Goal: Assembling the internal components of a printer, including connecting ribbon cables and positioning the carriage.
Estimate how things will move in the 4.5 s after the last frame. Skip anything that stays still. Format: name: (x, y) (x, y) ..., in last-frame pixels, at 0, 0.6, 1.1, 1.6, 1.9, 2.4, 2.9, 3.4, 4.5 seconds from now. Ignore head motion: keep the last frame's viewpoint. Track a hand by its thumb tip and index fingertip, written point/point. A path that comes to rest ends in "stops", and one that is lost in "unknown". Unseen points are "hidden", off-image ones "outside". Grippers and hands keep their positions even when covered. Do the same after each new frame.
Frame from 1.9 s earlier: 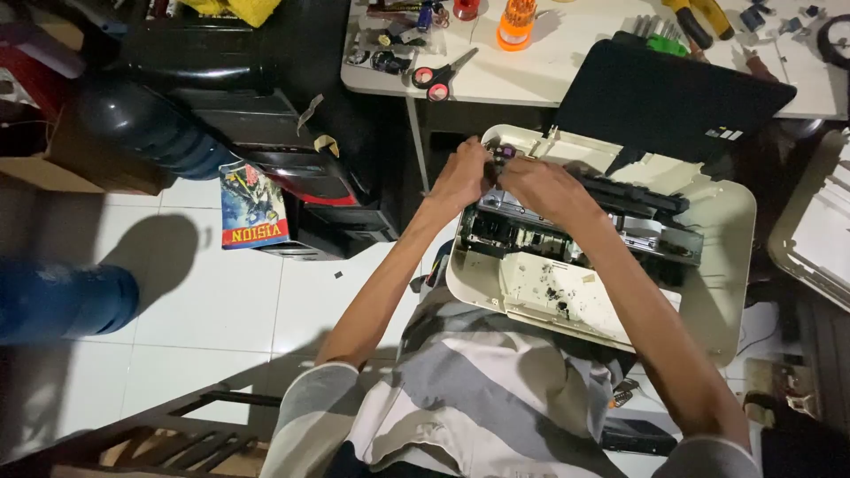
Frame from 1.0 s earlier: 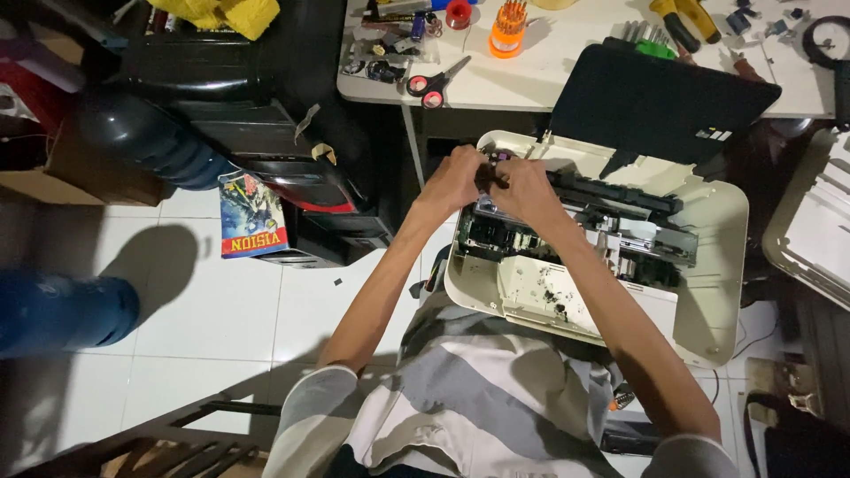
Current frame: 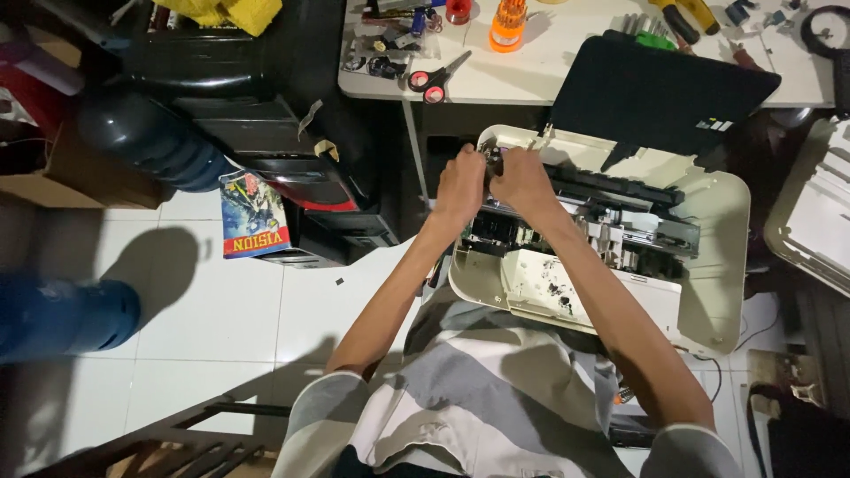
left hand: (474, 173)/(477, 164) (464, 182)/(468, 172) (481, 179)/(480, 151) (469, 178)/(473, 146) (473, 176)/(476, 144) (478, 173)/(479, 140) (481, 164)/(476, 140) (472, 175)/(474, 165) (483, 176)/(464, 142)
right hand: (497, 171)/(505, 179) (488, 171)/(497, 176) (498, 183)/(489, 178) (493, 181)/(492, 178) (489, 185)/(487, 175) (489, 175)/(481, 163) (490, 171)/(491, 160) (486, 175)/(499, 172) (500, 164)/(501, 164)

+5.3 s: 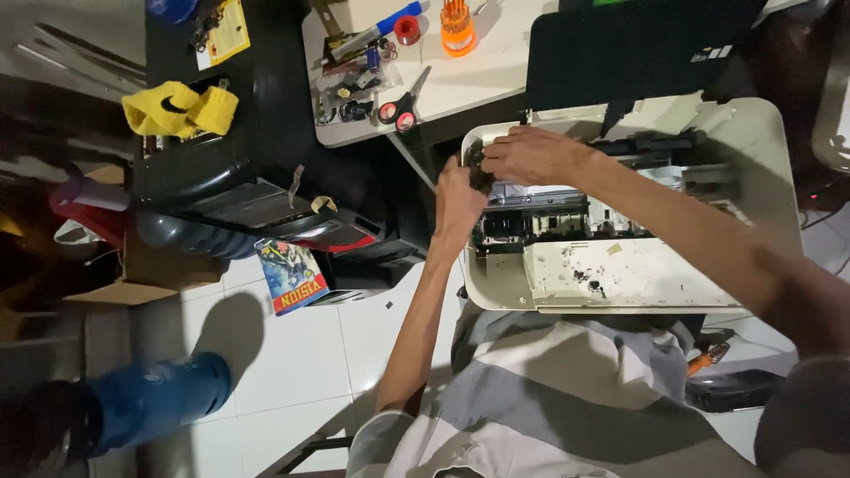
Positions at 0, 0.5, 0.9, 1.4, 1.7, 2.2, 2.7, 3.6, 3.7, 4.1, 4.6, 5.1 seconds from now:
right hand: (495, 173)/(498, 171) (490, 175)/(494, 174) (497, 170)/(499, 168) (494, 175)/(492, 170) (490, 178)/(490, 169) (477, 175)/(486, 172) (498, 184)/(495, 179) (497, 189)/(492, 187) (497, 190)/(492, 185) (503, 183)/(497, 183) stops

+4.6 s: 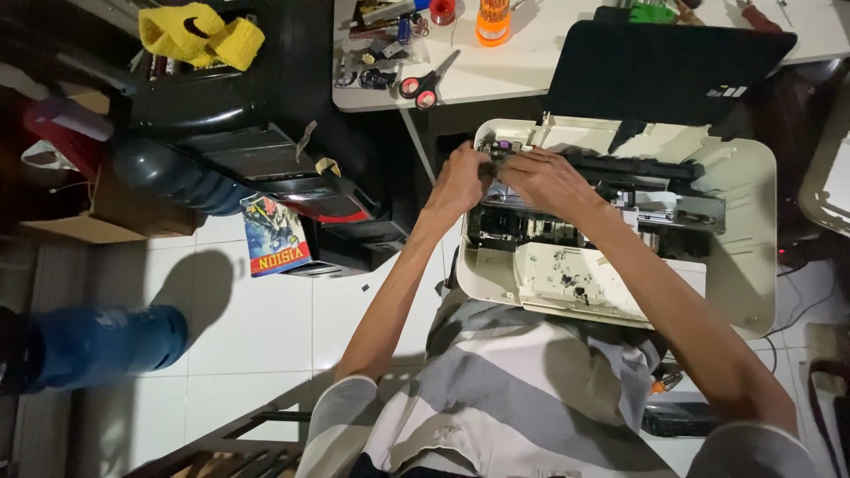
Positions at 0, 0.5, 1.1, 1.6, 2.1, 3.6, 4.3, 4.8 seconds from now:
right hand: (508, 177)/(511, 180) (510, 174)/(514, 180) (505, 173)/(502, 169) (502, 170)/(503, 168) (507, 167)/(509, 171) (505, 172)/(499, 168) (497, 166)/(515, 177) (498, 164)/(505, 165)

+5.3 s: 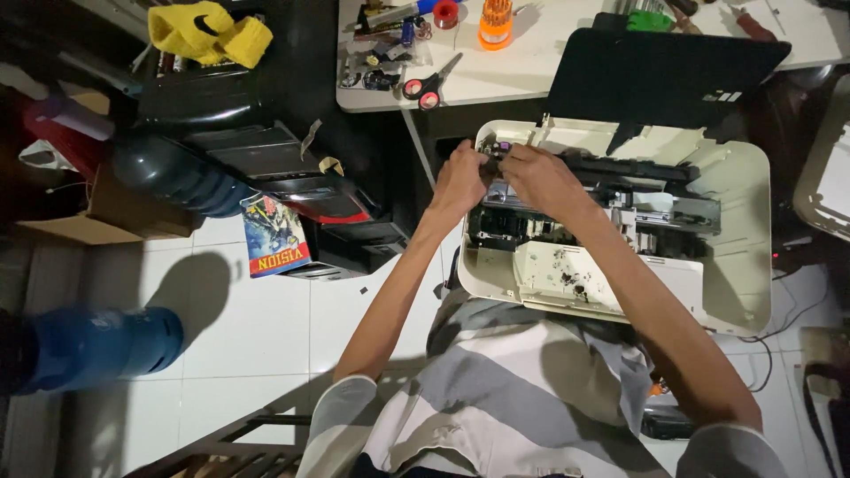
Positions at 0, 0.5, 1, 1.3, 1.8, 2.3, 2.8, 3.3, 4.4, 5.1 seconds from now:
thin flat ribbon cable: (493, 167) (492, 166) (494, 166) (495, 168) (499, 181) (500, 184) (503, 182) (518, 188) (508, 191) (508, 192)
left hand: (480, 179)/(489, 157) (477, 175)/(487, 153) (478, 174)/(484, 152) (477, 180)/(487, 158) (502, 234)/(503, 197) (500, 230)/(497, 235) (501, 233)/(496, 233) (500, 233)/(494, 195) stops
right hand: (504, 172)/(503, 169) (499, 166)/(510, 161) (501, 169)/(504, 164) (502, 175)/(500, 161) (499, 171)/(502, 170) (500, 173)/(503, 172) (505, 177)/(507, 166) (531, 196)/(532, 188) (513, 184)/(514, 181) (511, 188)/(514, 184)

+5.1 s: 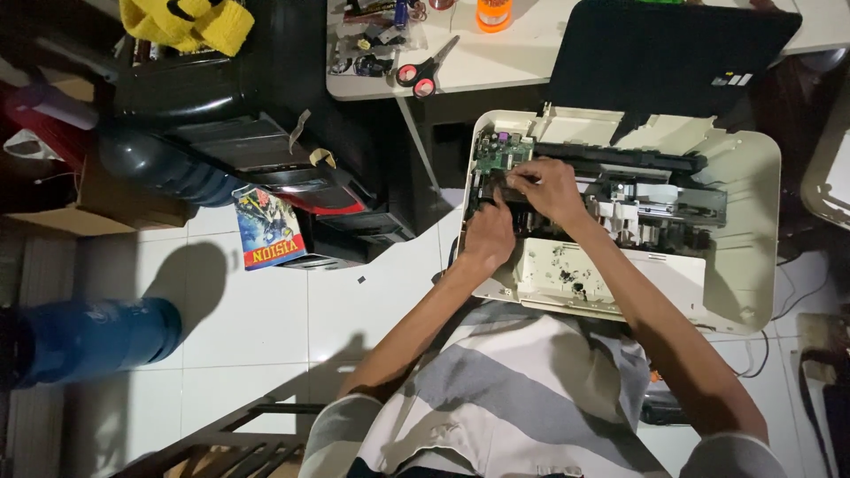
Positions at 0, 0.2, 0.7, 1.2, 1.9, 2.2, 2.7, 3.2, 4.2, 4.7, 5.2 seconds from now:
thin flat ribbon cable: (505, 182) (502, 182) (501, 184) (504, 181) (501, 183) (501, 183) (498, 183) (501, 180) (501, 180) (524, 188) (526, 194)
left hand: (502, 222)/(493, 188) (503, 223)/(495, 189) (507, 227)/(495, 212) (507, 227)/(503, 206) (502, 223)/(497, 216) (505, 224)/(501, 213) (508, 222)/(503, 219) (502, 221)/(492, 203) (497, 213)/(495, 218) (488, 200)/(489, 208) (486, 182)/(481, 194)
right hand: (508, 179)/(511, 174) (506, 182)/(507, 178) (504, 180)/(506, 177) (505, 184)/(506, 179) (504, 183)/(504, 180) (507, 185)/(503, 181) (500, 184)/(500, 178) (503, 181)/(505, 181) (506, 179)/(502, 175) (541, 196)/(533, 194) (562, 203)/(555, 198)

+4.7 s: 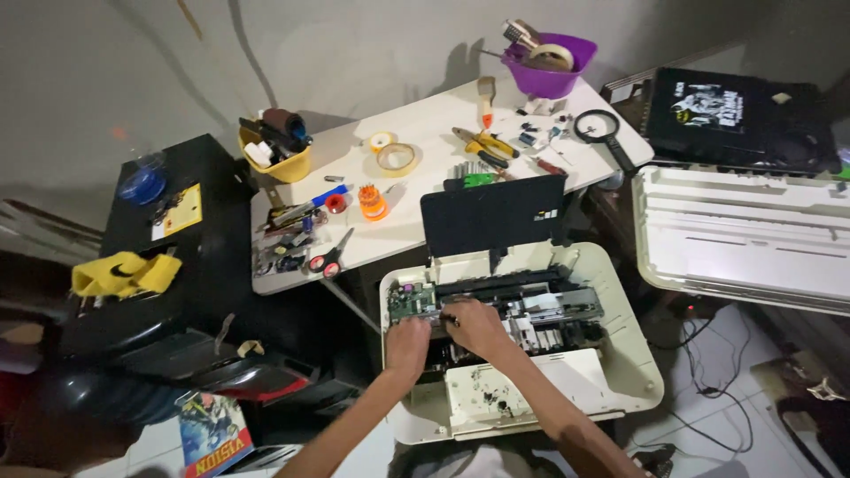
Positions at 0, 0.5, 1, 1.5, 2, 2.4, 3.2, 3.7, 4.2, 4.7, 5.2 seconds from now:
thin flat ribbon cable: (437, 317) (441, 322) (441, 319) (435, 317) (409, 323) (409, 325) (413, 328) (401, 326) (404, 323) (409, 324) (417, 321)
left hand: (412, 335)/(415, 342) (414, 319)/(411, 331) (406, 324)/(410, 336) (411, 331)/(414, 343) (432, 384)/(429, 382) (435, 374)/(413, 339) (444, 359)/(425, 341) (437, 358)/(434, 356) (427, 360)/(433, 359) (428, 357)/(415, 337) (436, 353)/(434, 353)
right hand: (449, 321)/(444, 320) (458, 323)/(453, 321) (457, 324)/(455, 321) (449, 322)/(437, 295) (404, 312)/(400, 309) (404, 316)/(400, 312) (399, 319)/(397, 321) (394, 324)/(393, 318) (404, 322)/(399, 319) (411, 316)/(412, 320) (418, 316)/(417, 314)

